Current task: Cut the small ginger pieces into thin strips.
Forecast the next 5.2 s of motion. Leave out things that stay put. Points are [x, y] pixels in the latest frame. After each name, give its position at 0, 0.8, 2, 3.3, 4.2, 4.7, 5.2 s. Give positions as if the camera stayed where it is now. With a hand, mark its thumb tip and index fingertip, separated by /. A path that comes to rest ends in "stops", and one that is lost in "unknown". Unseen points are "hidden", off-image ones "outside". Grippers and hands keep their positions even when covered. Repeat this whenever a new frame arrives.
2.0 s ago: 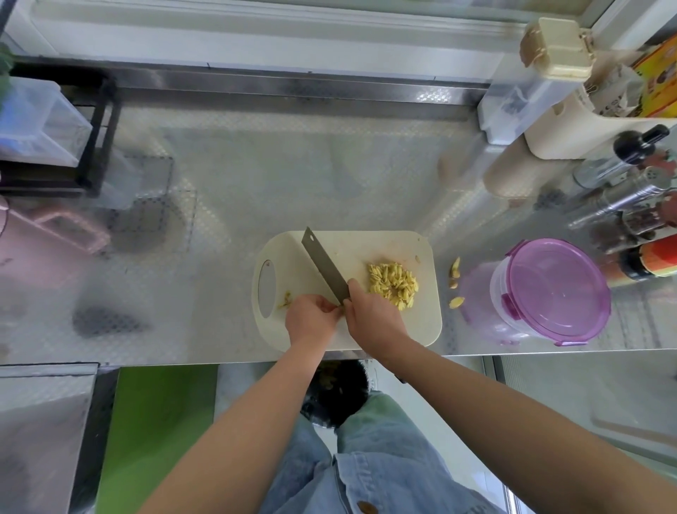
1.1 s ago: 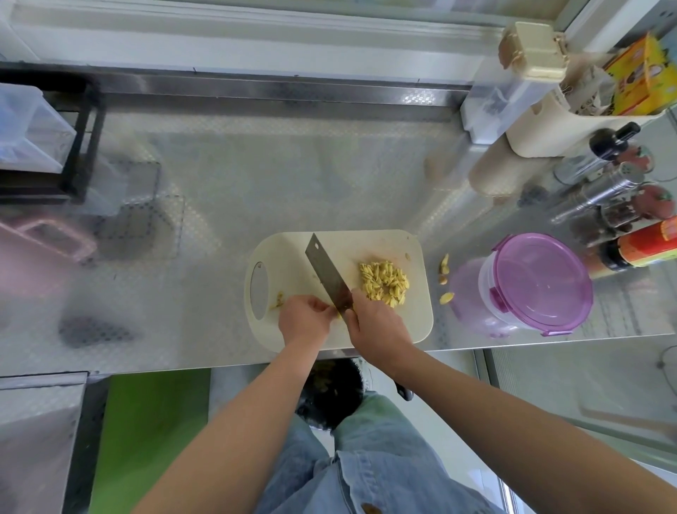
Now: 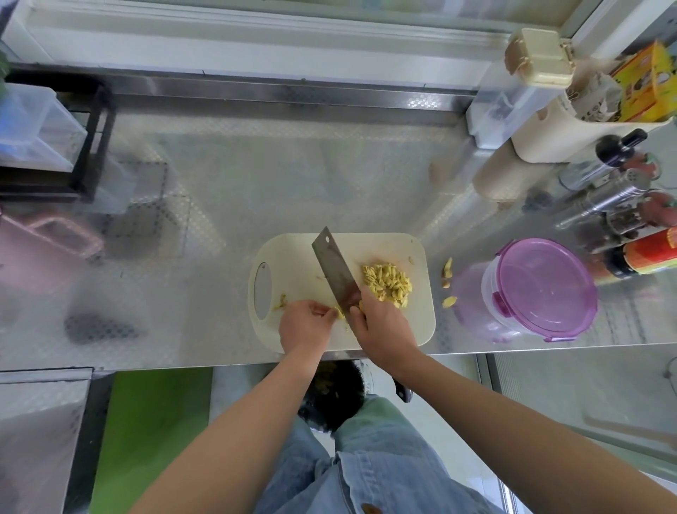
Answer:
cleaver with black handle: [343, 282] [337, 286] [335, 288] [340, 283] [352, 282] [366, 274] [361, 275]
small ginger piece: [340, 313] hidden hidden [333, 313] [349, 313] [357, 314] [357, 313]
left hand: [336, 308]/[335, 312] [336, 311]/[336, 326] [337, 308]/[333, 328] [331, 318]/[332, 329] [319, 306]/[329, 316] [330, 304]/[329, 306] [341, 298]/[342, 299]
right hand: [354, 304]/[359, 304] [353, 307]/[359, 310] [350, 310]/[355, 311] [354, 304]/[360, 306] [363, 302]/[368, 305] [374, 294]/[380, 300] [372, 296]/[379, 298]

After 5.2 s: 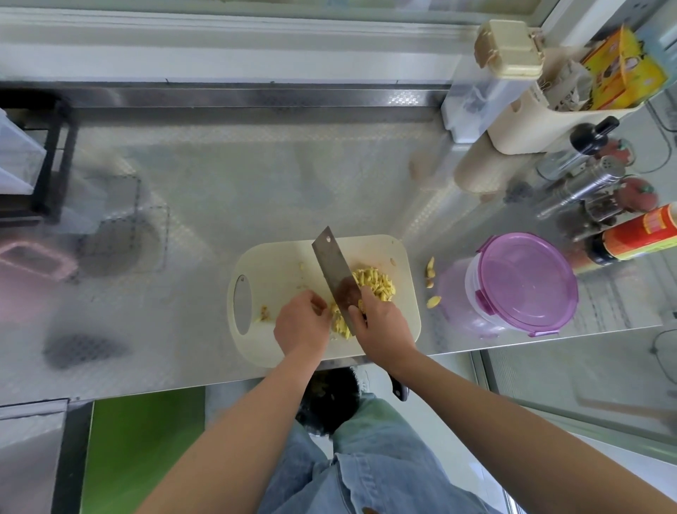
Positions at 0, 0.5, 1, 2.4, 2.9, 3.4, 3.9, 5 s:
cleaver with black handle: [342, 282] [346, 277] [332, 282] [320, 275] [313, 284] [310, 278] [310, 291] [310, 293]
left hand: [324, 306]/[325, 307] [327, 302]/[331, 304] [315, 313]/[320, 310] [314, 310]/[316, 309] [312, 312]/[318, 313] [316, 307]/[317, 311] [296, 302]/[299, 305] [278, 308]/[282, 305]
right hand: [354, 303]/[361, 304] [357, 299]/[364, 300] [345, 304]/[352, 307] [330, 295]/[337, 297] [328, 305]/[335, 305] [323, 297]/[330, 299] [326, 316]/[328, 299] [324, 314]/[330, 317]

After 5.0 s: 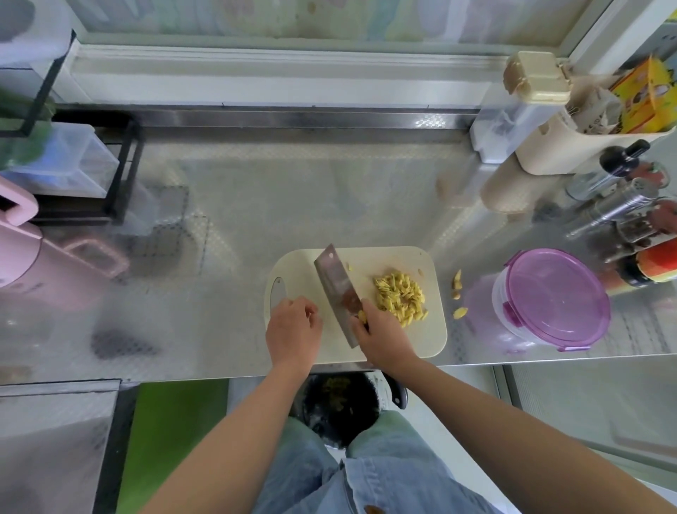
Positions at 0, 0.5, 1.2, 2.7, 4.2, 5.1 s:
cleaver with black handle: [342, 297] [381, 282] [358, 292] [341, 288] [327, 290] [337, 268]
left hand: [311, 309]/[314, 307] [333, 302]/[336, 308] [345, 285]/[349, 305] [332, 288]/[337, 298] [303, 284]/[318, 298] [330, 268]/[343, 290]
right hand: [354, 316]/[359, 320] [383, 304]/[388, 289] [386, 309]/[374, 279] [363, 318]/[353, 288] [369, 316]/[353, 290] [360, 325]/[353, 292]

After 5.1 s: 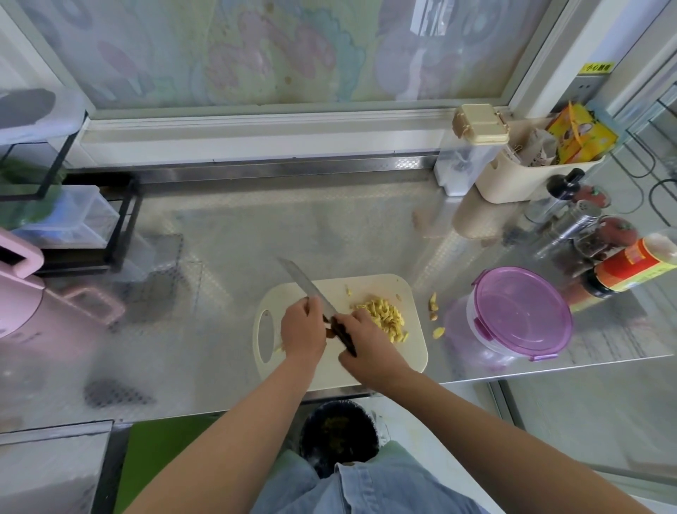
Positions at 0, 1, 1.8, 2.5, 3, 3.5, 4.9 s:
cleaver with black handle: [316, 296] [386, 310] [391, 279] [377, 301] [371, 297] [336, 307] [344, 338]
left hand: [310, 296]/[323, 315] [362, 304]/[357, 286] [329, 334]/[325, 315] [338, 324]/[337, 307] [325, 325]/[323, 310] [300, 338]/[304, 321] [311, 353]/[305, 327]
right hand: [341, 347]/[333, 317] [402, 345]/[401, 347] [406, 309]/[408, 314] [407, 327]/[401, 316] [400, 314]/[391, 304] [359, 332]/[358, 332] [373, 358]/[371, 357]

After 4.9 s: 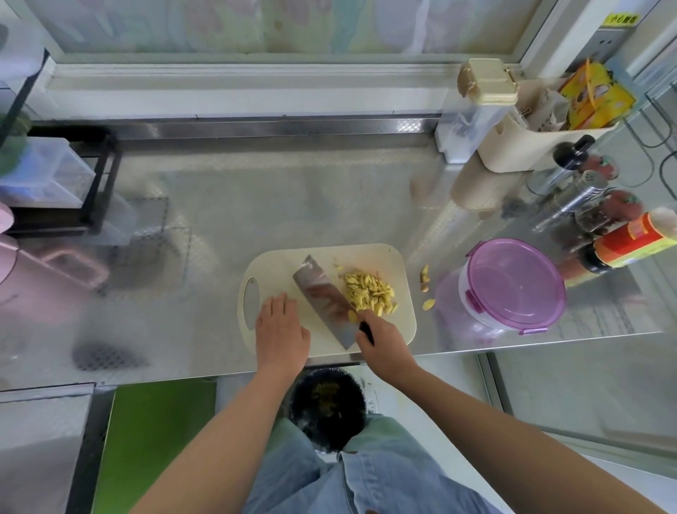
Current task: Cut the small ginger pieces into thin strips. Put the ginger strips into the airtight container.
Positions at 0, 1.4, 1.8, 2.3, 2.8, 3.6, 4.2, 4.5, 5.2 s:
cleaver with black handle: [331, 307] [402, 268] [387, 288] [327, 258] [195, 302] stops
round clear container with purple lid: [511, 286] [511, 286] [511, 286] [511, 286] [511, 286] [511, 286] [511, 286] [498, 297] [488, 302]
pile of ginger strips: [369, 293] [368, 306] stops
left hand: [297, 321]/[291, 296] [317, 303]/[320, 288] [321, 310]/[322, 290] [334, 270]/[341, 286] [176, 312]/[186, 319] [196, 332]/[189, 307] [423, 306]/[426, 306] [470, 302]/[465, 311] [459, 295]/[454, 300]
right hand: [359, 328]/[358, 326] [422, 310]/[413, 293] [389, 324]/[391, 313] [343, 315]/[336, 278] [290, 330]/[292, 299] [292, 335]/[295, 302] [469, 319]/[483, 272] [468, 334]/[471, 292] [517, 303]/[540, 294]

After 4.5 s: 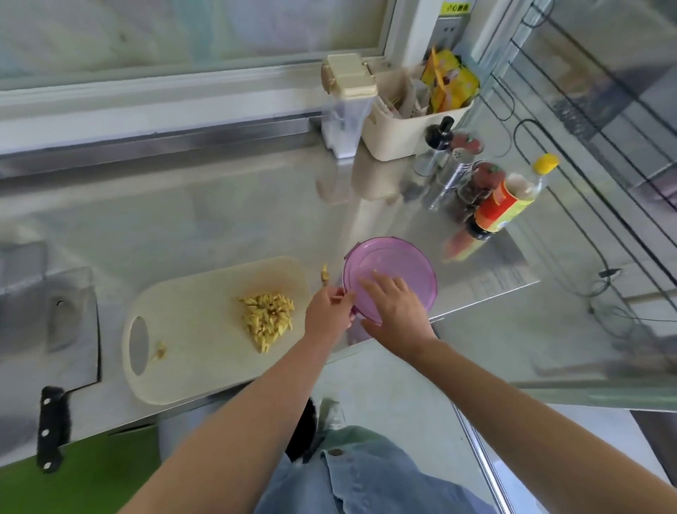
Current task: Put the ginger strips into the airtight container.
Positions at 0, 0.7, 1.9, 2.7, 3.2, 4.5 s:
round clear container with purple lid: [389, 281] [386, 287] [355, 310] [359, 337] [348, 320] [313, 293]
left hand: [357, 293]/[355, 302] [350, 288]/[348, 293] [343, 318]/[329, 305] [339, 325]/[324, 305] [292, 291]/[289, 329] [276, 277]/[312, 282]
right hand: [365, 323]/[362, 282] [406, 283]/[429, 270] [383, 264]/[399, 289] [375, 277]/[389, 298] [373, 293]/[363, 302] [330, 329]/[320, 273]

